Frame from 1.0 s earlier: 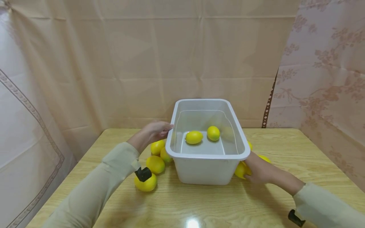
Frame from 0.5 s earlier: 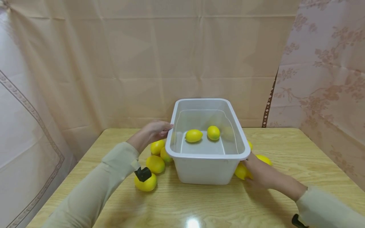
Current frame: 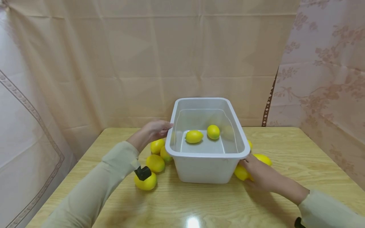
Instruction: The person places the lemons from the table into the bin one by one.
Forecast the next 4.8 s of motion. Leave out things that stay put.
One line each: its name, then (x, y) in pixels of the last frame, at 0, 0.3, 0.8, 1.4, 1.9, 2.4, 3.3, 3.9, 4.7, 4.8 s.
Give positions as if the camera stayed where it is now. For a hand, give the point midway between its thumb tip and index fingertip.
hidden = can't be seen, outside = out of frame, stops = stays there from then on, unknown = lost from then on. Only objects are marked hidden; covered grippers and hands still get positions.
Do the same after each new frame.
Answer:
yellow lemon: (243, 172) (243, 174) (244, 177) (245, 179) (248, 182) (252, 183) (257, 173) (257, 166) (258, 160) (258, 159)
right hand: (239, 167) (240, 172) (241, 178) (242, 179) (245, 181) (250, 186) (253, 174) (252, 166) (253, 158) (253, 157)

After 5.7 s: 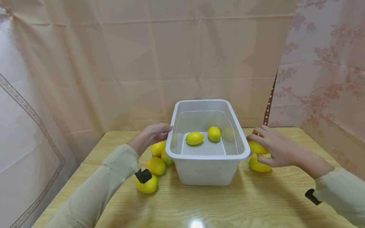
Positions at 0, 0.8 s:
yellow lemon: (258, 146) (256, 136)
right hand: (252, 148) (251, 137)

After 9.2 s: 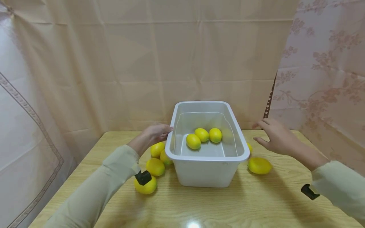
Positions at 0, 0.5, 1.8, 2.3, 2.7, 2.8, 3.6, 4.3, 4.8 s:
yellow lemon: (259, 166) (259, 166) (258, 166) (256, 166) (255, 165) (255, 165) (257, 165) (258, 161) (259, 157)
right hand: (253, 134) (255, 143) (255, 165) (252, 165) (251, 164) (250, 164) (250, 165) (252, 162) (254, 158)

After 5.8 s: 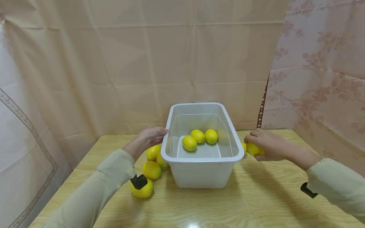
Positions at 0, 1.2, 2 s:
yellow lemon: (255, 148) (252, 135) (248, 125)
right hand: (251, 150) (247, 138) (245, 128)

